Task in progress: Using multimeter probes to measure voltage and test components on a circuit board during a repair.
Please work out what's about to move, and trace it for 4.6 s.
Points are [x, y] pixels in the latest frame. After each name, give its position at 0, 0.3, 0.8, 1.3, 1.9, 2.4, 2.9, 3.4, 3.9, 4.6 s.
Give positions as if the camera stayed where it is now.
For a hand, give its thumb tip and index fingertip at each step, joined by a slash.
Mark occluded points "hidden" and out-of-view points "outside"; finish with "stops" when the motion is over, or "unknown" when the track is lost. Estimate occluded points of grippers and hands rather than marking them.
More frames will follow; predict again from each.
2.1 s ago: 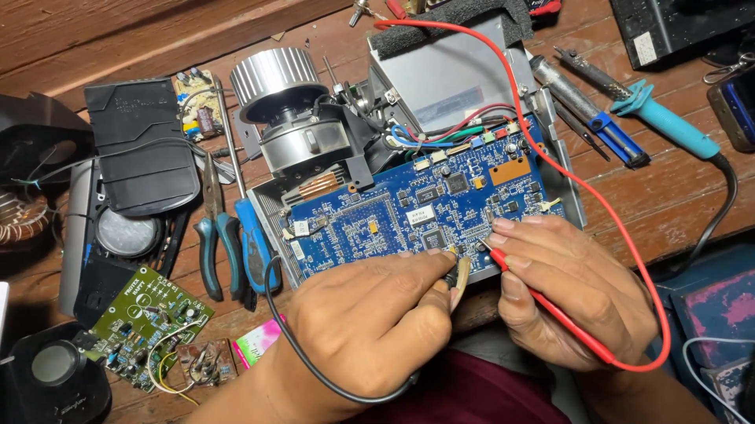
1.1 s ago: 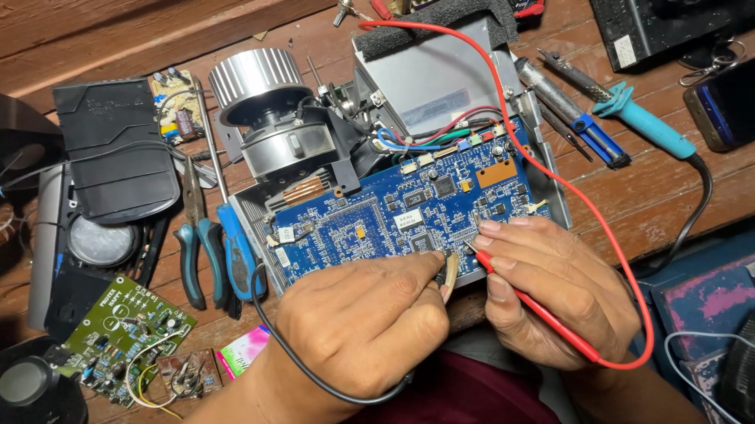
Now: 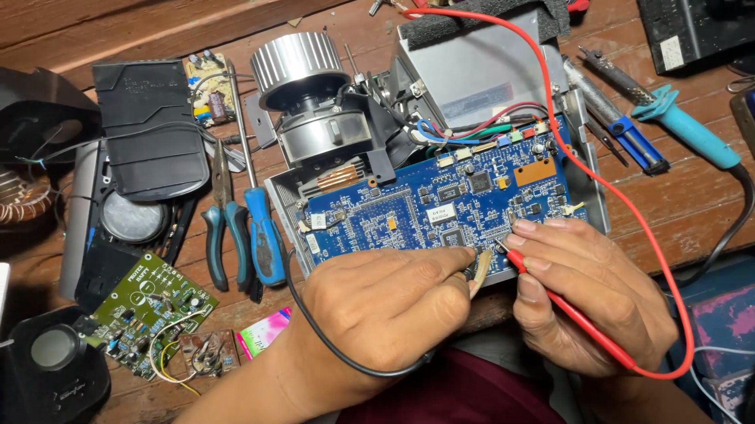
red multimeter probe: [572, 312] [572, 311] [570, 312] [587, 326] [599, 269] [595, 272] [594, 275] [592, 272] [594, 273] [602, 282]
right hand: [526, 281]/[537, 266] [527, 280]/[537, 267] [525, 281]/[536, 268] [540, 296]/[547, 272] [548, 234]/[550, 215] [547, 241]/[553, 218] [547, 251]/[554, 223] [546, 242]/[552, 218] [548, 243]/[554, 219] [558, 250]/[566, 227]

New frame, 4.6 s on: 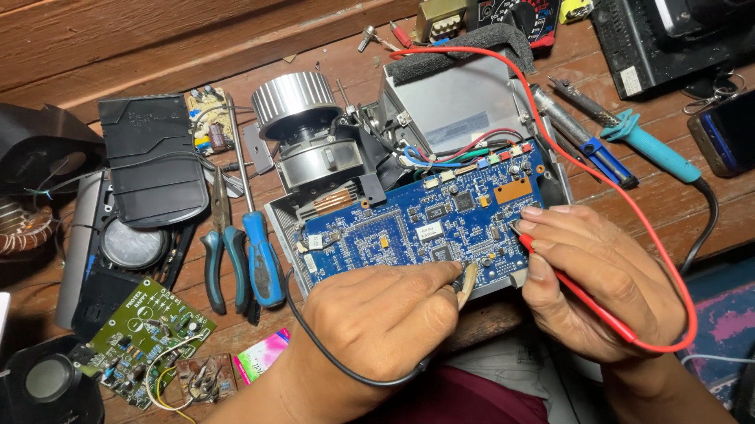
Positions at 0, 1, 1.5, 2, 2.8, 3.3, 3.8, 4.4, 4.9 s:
red multimeter probe: [577, 290] [594, 294] [583, 295] stops

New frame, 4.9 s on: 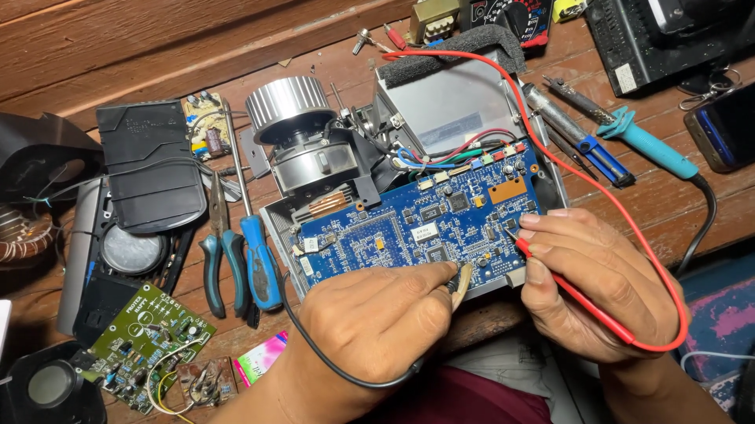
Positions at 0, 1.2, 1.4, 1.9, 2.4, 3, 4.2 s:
red multimeter probe: [574, 293] [575, 242] [573, 241] [569, 244] [570, 244] [573, 241] [580, 190]
right hand: [534, 268]/[539, 248] [523, 219]/[518, 206] [522, 215]/[517, 206] [522, 223]/[515, 206] [522, 221]/[517, 206] [523, 219]/[516, 204] [519, 183]/[517, 186]

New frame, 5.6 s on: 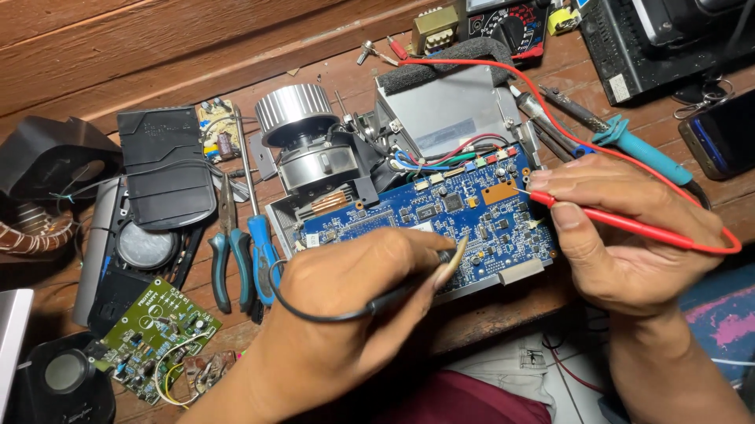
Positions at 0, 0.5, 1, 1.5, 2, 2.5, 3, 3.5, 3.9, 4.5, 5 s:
red multimeter probe: [611, 219] [593, 233] [590, 233] [592, 233] [604, 232] [575, 231] [576, 231] [585, 234] [580, 237] [617, 236] [595, 240]
black multimeter probe: [407, 286] [452, 204] [455, 218] [456, 217] [449, 218] [428, 213] [439, 221] [447, 225] [453, 228] [452, 230] [456, 235]
left hand: [442, 280]/[436, 270] [485, 204]/[460, 201] [486, 207]/[462, 214] [487, 207]/[460, 217] [481, 207]/[463, 215] [470, 204]/[463, 201] [477, 209]/[474, 201] [484, 212]/[477, 213] [488, 213]/[468, 217] [484, 214]/[471, 212] [481, 214]/[454, 226]
right hand: [562, 194]/[555, 187] [550, 206]/[546, 196] [550, 205]/[543, 198] [549, 207]/[543, 198] [559, 206]/[549, 198] [531, 214]/[525, 204] [530, 213]/[524, 207] [541, 212]/[531, 204] [540, 215]/[529, 207] [572, 209]/[562, 198] [548, 207]/[549, 200]

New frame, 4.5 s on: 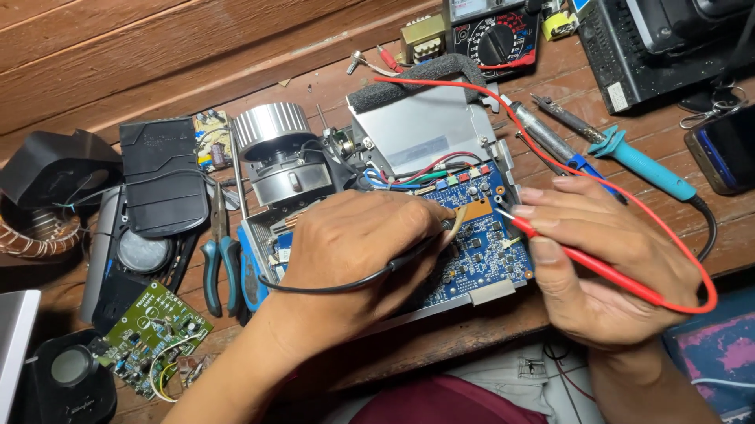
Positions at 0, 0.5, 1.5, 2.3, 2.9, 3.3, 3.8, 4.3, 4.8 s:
red multimeter probe: [586, 260] [563, 263] [527, 260] [551, 272] [507, 302] stops
black multimeter probe: [415, 250] [418, 255] [421, 257] [287, 303] [318, 331] [353, 332] [361, 320] [368, 330] [369, 335]
left hand: [446, 234]/[435, 232] [441, 235]/[418, 245] [437, 235]/[417, 245] [332, 283]/[319, 274] [356, 308]/[341, 310] [382, 308]/[368, 316] [393, 303]/[382, 304] [396, 306]/[384, 317] [394, 306]/[386, 317]
right hand: [541, 230]/[534, 218] [519, 226]/[519, 219] [493, 229]/[488, 219] [499, 235]/[489, 227] [466, 272]/[466, 266] stops

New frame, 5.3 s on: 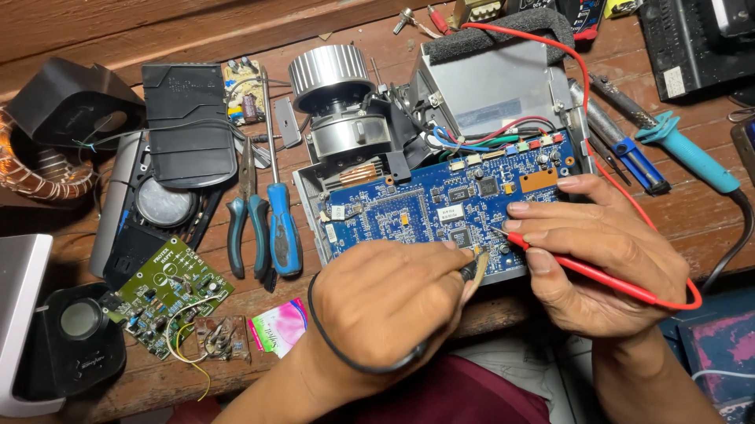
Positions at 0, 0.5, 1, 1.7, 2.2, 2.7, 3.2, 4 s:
red multimeter probe: [580, 269] [581, 270] [582, 271] [575, 268] [579, 250] [567, 247] stops
black multimeter probe: [442, 316] [455, 321] stops
left hand: [473, 280]/[461, 282] [474, 301]/[457, 307] [471, 296]/[462, 294] [473, 293]/[457, 299] [470, 295]/[458, 299] [472, 296]/[457, 302] [474, 297]/[462, 298] [475, 298]/[464, 295]
right hand: [534, 238]/[529, 238] [535, 241]/[531, 238] [533, 239]/[527, 239] [532, 241]/[524, 238] [521, 238]/[515, 245] [508, 237]/[507, 249] [511, 242]/[508, 247] [513, 242]/[510, 248]

